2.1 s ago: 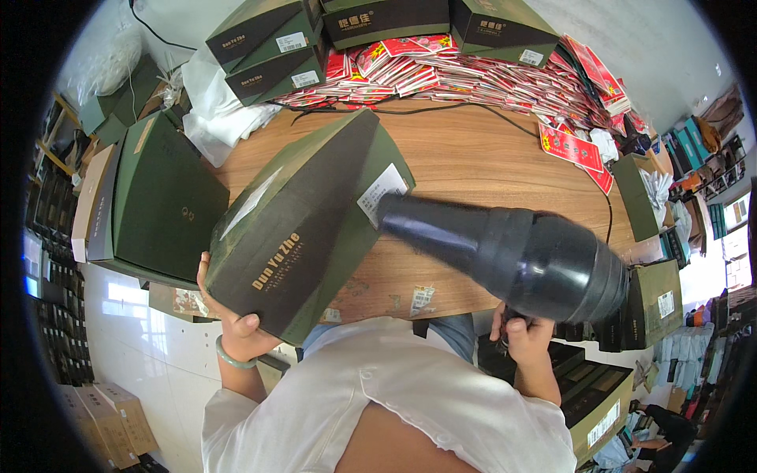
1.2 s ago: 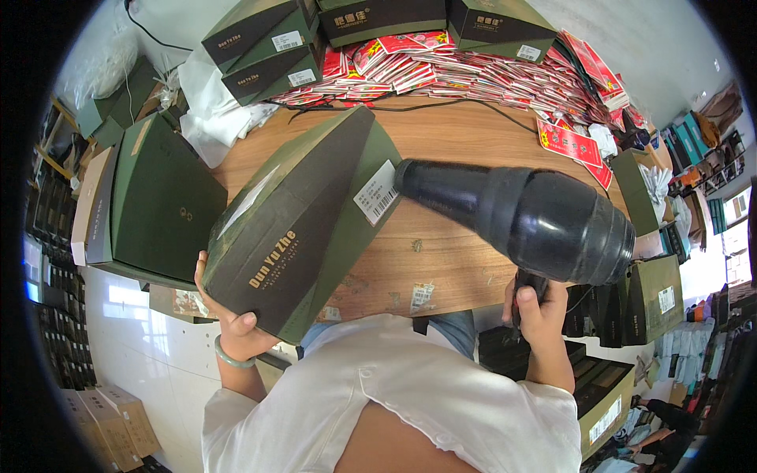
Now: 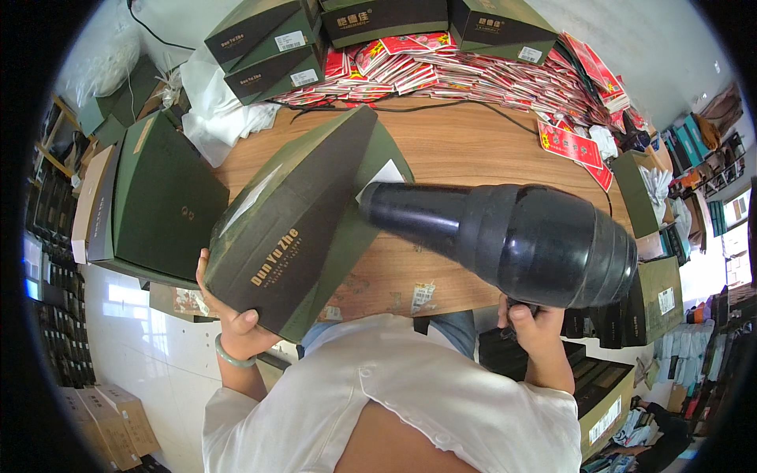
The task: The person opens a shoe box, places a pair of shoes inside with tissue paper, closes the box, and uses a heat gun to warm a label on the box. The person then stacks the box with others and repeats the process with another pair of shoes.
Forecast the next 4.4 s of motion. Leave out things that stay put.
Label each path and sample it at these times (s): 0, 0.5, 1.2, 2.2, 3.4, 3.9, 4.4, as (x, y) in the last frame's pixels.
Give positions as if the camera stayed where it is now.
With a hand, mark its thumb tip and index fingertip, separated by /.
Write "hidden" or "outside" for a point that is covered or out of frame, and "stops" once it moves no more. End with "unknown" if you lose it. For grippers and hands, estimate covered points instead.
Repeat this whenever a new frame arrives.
black hair dryer: (515, 236) (516, 256) (520, 239) (534, 215) (543, 174) stops
green and black shoe box: (303, 225) (302, 222) (301, 222) (303, 222) (323, 260) (327, 265) (329, 266)
white barcode label: (380, 184) (380, 184) (380, 184) (380, 184) (418, 237) (420, 242) (423, 246)
left hand: (300, 314)/(258, 302) (300, 312)/(262, 307) (299, 313)/(256, 306) (298, 312)/(237, 281) (231, 348)/(208, 262) (248, 359)/(212, 268) (247, 359)/(213, 263)
right hand: (503, 310)/(513, 278) (497, 326)/(507, 297) (503, 313)/(512, 284) (506, 284)/(518, 262) (448, 207)/(448, 179) (453, 209)/(437, 178) (452, 223)/(446, 193)

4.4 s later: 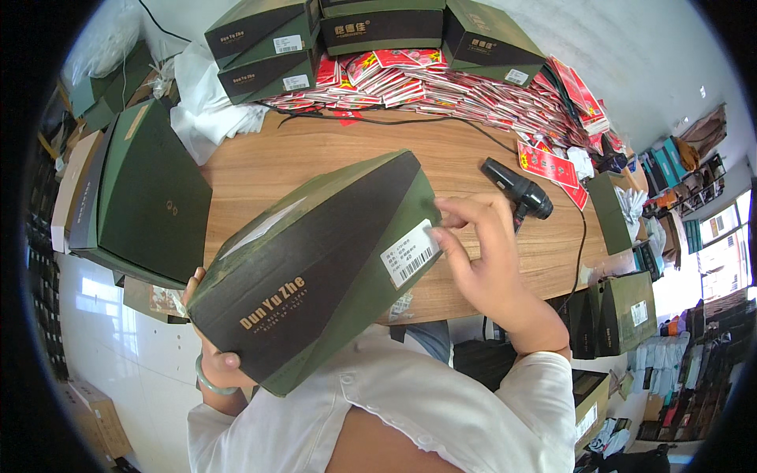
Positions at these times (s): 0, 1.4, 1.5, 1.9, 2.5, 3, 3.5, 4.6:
green and black shoe box: (316, 270) (318, 265) (317, 266) (319, 266) (318, 265) (317, 265) (223, 293) hidden
white barcode label: (410, 253) (406, 256) (407, 258) (410, 265) (430, 273) (492, 278) (477, 223) (325, 192)
left hand: (233, 360)/(198, 261) (227, 358)/(194, 264) (229, 357)/(196, 263) (234, 357)/(195, 262) (231, 356)/(198, 261) (236, 350)/(202, 257) (284, 352)/(226, 331) outside
right hand: (438, 233)/(435, 204) (440, 239)/(445, 231) (445, 243)/(449, 233) (457, 254)/(457, 250) (462, 259)/(465, 260) (477, 255)/(482, 248) (467, 237)/(478, 218) (326, 217)/(335, 201)

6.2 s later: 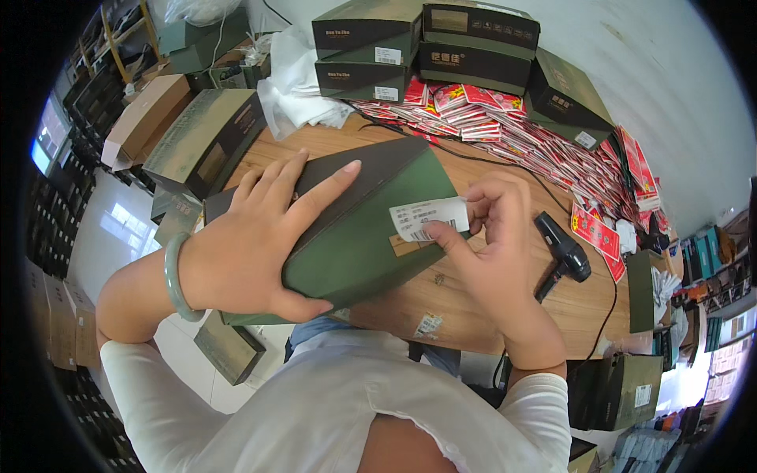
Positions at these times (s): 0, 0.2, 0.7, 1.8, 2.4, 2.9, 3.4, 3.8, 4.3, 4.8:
white barcode label: (429, 219) (432, 223) (424, 233) (422, 234) (338, 229) (272, 225) stops
green and black shoe box: (337, 225) (338, 216) (335, 212) (335, 210) (316, 219) (348, 223) (352, 188) (312, 207) (268, 161) (269, 163)
left hand: (314, 298)/(349, 167) (346, 297)/(405, 215) (350, 303)/(401, 253) (362, 278)/(378, 262) (364, 360)/(338, 339) (274, 343)/(220, 268) (285, 251)/(252, 211) (218, 280)/(209, 248) (238, 207)/(220, 206) (221, 180)/(238, 189)
right hand: (438, 223)/(472, 194) (432, 226)/(466, 199) (429, 227)/(461, 198) (413, 271)/(430, 192) (338, 203)/(352, 121) (523, 145)/(486, 142) (421, 240)/(424, 205) (336, 282)/(348, 240) (335, 216)/(348, 196) (295, 181)/(315, 183)

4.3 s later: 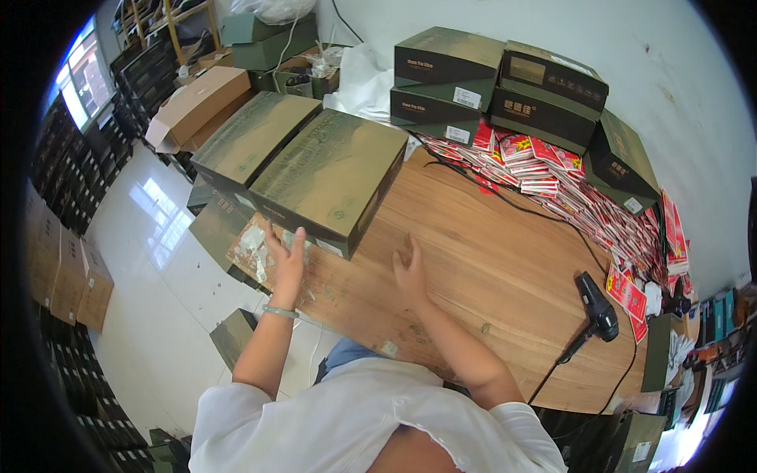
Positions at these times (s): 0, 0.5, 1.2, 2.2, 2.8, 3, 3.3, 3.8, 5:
green and black shoe box: (329, 180) (328, 182) (369, 256) (379, 277) (376, 271) (364, 267) (295, 169) (243, 115) (252, 131)
left hand: (298, 226)/(275, 219) (281, 193)/(294, 203) (317, 309)/(308, 300) (344, 338)/(307, 332) (341, 347)/(303, 323) (326, 336)/(289, 318) (233, 206)/(223, 216) (242, 149)/(226, 131) (308, 374)/(305, 371)
right hand: (393, 251)/(408, 232) (360, 210)/(374, 212) (409, 312)/(421, 299) (438, 341)/(439, 331) (441, 334)/(436, 325) (426, 327)/(423, 311) (335, 195)/(348, 187) (296, 187)/(307, 177) (346, 276)/(349, 248)

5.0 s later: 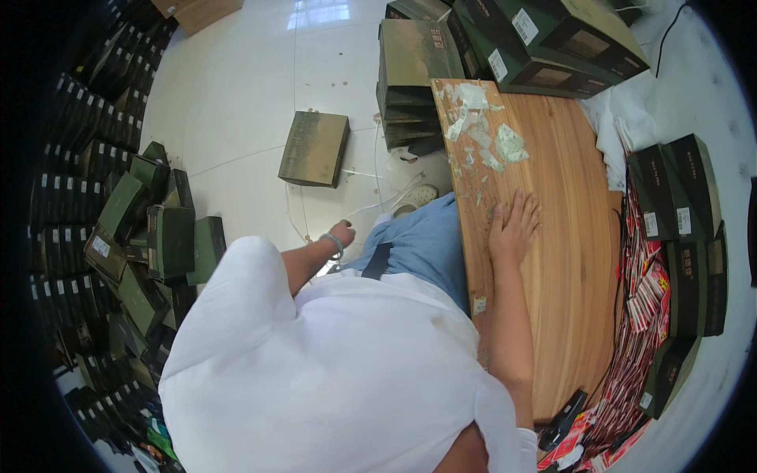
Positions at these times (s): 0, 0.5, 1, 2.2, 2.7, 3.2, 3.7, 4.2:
green and black shoe box: (313, 149) (313, 149) (313, 149) (345, 220) (345, 217) (334, 191) (313, 167) (248, 67)
left hand: (353, 228)/(351, 221) (499, 217)/(505, 190) (500, 221)/(508, 196) (337, 238)/(341, 251) (341, 229)/(348, 243) (330, 202)/(339, 205) (289, 202)/(301, 194) (267, 150)/(284, 140)
right hand: (501, 207)/(523, 191) (509, 221)/(530, 207) (513, 222)/(534, 208) unknown

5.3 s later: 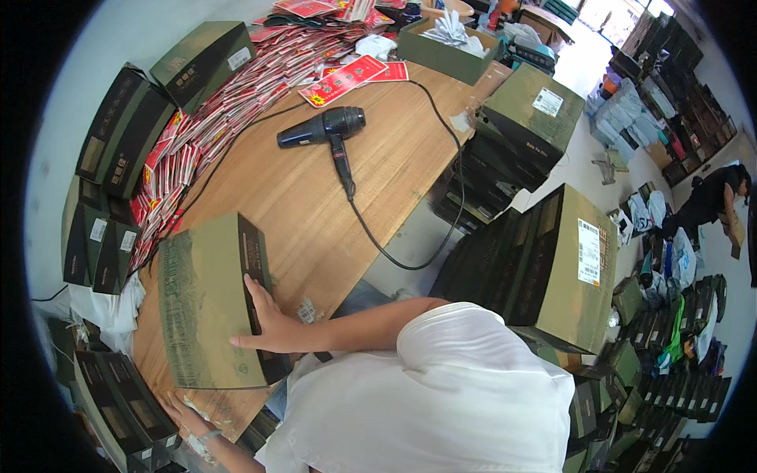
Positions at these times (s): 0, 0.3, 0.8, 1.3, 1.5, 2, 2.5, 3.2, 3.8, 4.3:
green and black shoe box: (219, 302) (218, 296) (219, 304) (241, 290) (233, 293) (206, 285) (221, 301) (194, 328) (181, 353) (179, 339)
left hand: (169, 391)/(168, 388) (225, 396)/(232, 403) (166, 368)/(166, 365) (213, 377)/(221, 366) (197, 392)/(204, 375) (214, 385)/(192, 354) (213, 395)/(195, 372) (204, 429)/(187, 416) (173, 419)/(160, 405) (303, 348)/(291, 322)
right hand: (236, 340)/(250, 275) (238, 265)/(233, 231) (252, 295)/(265, 261) (293, 232)/(289, 246) (297, 224)/(287, 237) (180, 156)/(168, 149) (183, 244)/(202, 236) (316, 268)/(319, 243) (312, 267)/(313, 243) (344, 199)/(346, 169)

